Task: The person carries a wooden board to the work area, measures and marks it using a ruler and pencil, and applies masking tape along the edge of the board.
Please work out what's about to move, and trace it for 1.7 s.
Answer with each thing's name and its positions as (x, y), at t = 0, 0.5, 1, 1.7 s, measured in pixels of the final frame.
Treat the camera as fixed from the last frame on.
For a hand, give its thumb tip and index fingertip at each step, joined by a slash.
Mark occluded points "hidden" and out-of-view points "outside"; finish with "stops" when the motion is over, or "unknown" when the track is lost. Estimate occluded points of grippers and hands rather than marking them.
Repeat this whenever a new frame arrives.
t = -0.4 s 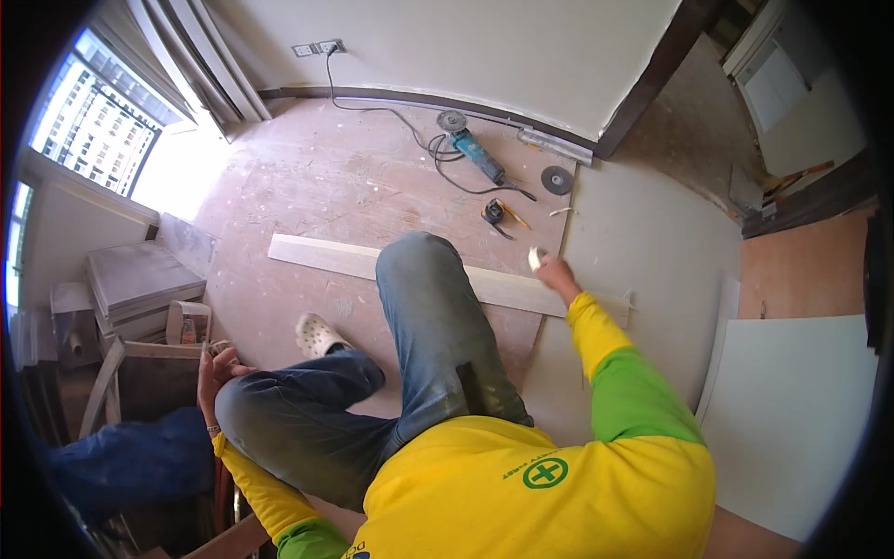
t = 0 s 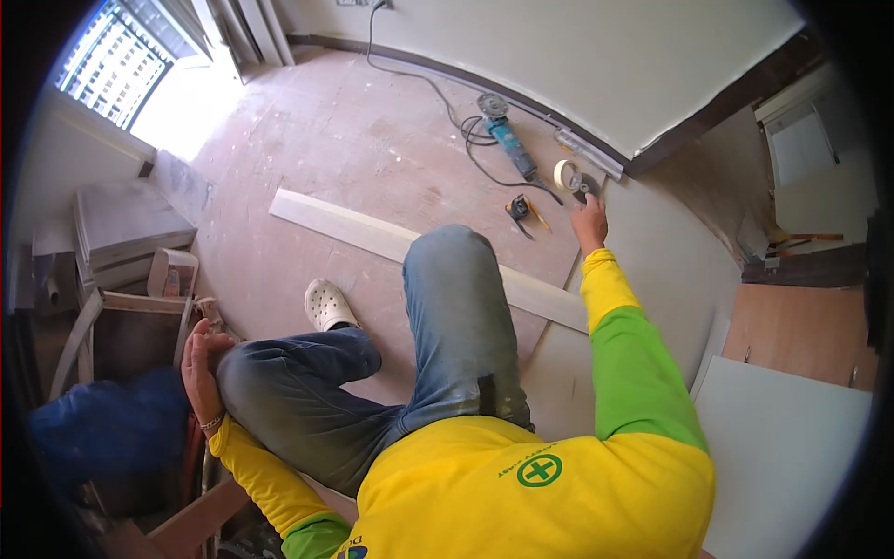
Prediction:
roll of masking tape: (567, 175) (554, 142) stops
black and yellow tape measure: (518, 208) (518, 208) (518, 208) (434, 153)
yellow pencil: (538, 214) (538, 214) (540, 209) (457, 152)
left hand: (195, 336)/(205, 320) (282, 290)/(281, 276) (277, 266)/(274, 257) (288, 260)/(285, 249)
right hand: (578, 199)/(588, 190) (533, 214)/(536, 212) (534, 211)/(539, 211) (423, 165)/(439, 162)

